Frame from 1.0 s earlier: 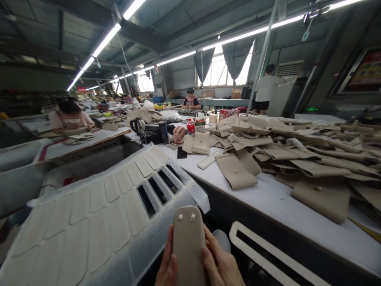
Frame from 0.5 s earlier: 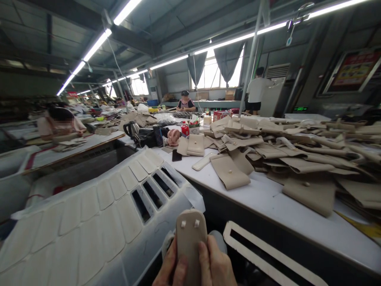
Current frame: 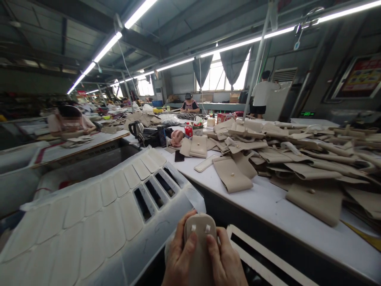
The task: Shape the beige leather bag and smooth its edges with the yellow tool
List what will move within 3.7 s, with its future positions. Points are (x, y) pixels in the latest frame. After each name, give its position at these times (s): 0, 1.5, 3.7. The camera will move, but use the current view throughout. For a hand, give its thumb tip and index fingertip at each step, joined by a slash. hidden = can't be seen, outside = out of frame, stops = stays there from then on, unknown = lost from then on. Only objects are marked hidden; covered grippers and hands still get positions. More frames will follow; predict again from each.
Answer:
beige leather bag with studded base: (200, 249) outside hidden
left hand: (191, 229)/(190, 214) outside (218, 213)/(220, 203)
right hand: (210, 237)/(206, 245) (218, 272)/(215, 257) (264, 195)/(260, 195)

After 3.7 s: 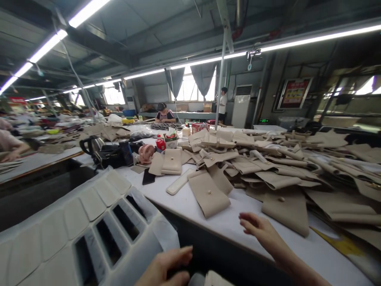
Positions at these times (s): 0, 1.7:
beige leather bag shell with clasp: (208, 193) outside
left hand: (187, 272)/(193, 247) outside/(187, 252)
right hand: (242, 220)/(238, 217) outside

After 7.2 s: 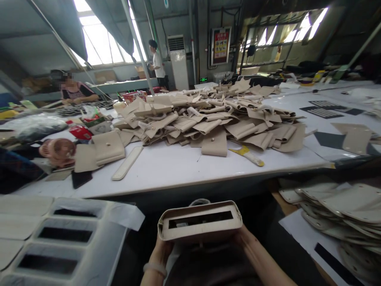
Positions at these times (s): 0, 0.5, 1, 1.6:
left hand: (173, 212)/(175, 219) (169, 218)/(161, 236) (159, 223)/(159, 236) (163, 221)/(163, 234)
right hand: (226, 203)/(220, 207) (236, 216)/(234, 225) (236, 212)/(244, 231) (239, 211)/(241, 226)

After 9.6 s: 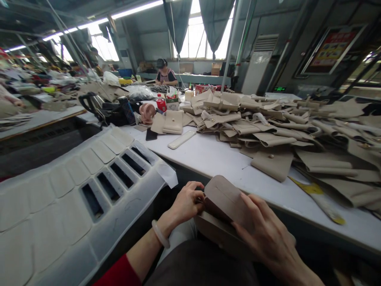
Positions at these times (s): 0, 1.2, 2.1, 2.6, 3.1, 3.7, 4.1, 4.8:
beige leather bag shell with clasp: (221, 234) (225, 234) (210, 229) (220, 232) (224, 223) (228, 229) (231, 227) (232, 226)
bag liner with white base: (229, 204) (235, 208) (223, 219) (230, 220) (235, 218) (237, 225) (236, 223) (236, 221)
left hand: (202, 207)/(206, 204) (206, 208)/(208, 207) (190, 199)/(204, 202) (191, 196)/(206, 200) unknown
right hand: (241, 219)/(243, 195) (244, 220)/(239, 194) (229, 231)/(219, 204) (221, 206)/(217, 206) (211, 215)/(203, 214) (208, 213)/(207, 215) (209, 213)/(202, 205) (207, 215)/(202, 211)

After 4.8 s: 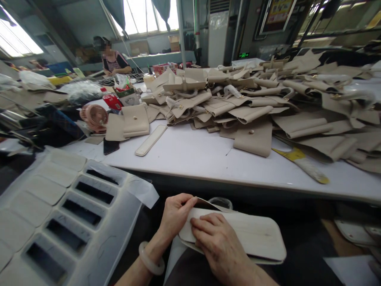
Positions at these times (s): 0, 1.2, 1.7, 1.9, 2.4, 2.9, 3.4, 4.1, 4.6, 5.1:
bag liner with white base: (232, 234) (235, 237) (234, 236) (235, 236) (236, 232) (234, 234) (223, 234) (229, 235) (232, 235) (235, 236)
left hand: (197, 199)/(198, 206) (176, 216)/(191, 217) (182, 214)/(193, 211) (183, 215)/(194, 209) (185, 215)/(189, 204) (182, 217)/(188, 205) (184, 217)/(188, 199) (267, 272)/(275, 247) (279, 278)/(279, 243) (293, 278)/(275, 251)
right hand: (196, 239)/(190, 237) (194, 241)/(187, 238) (191, 236)/(181, 234) (192, 237)/(179, 233) (197, 236)/(184, 226) (198, 237)/(185, 229) (236, 213)/(227, 199) (264, 213)/(240, 219) (263, 213)/(248, 220) unknown

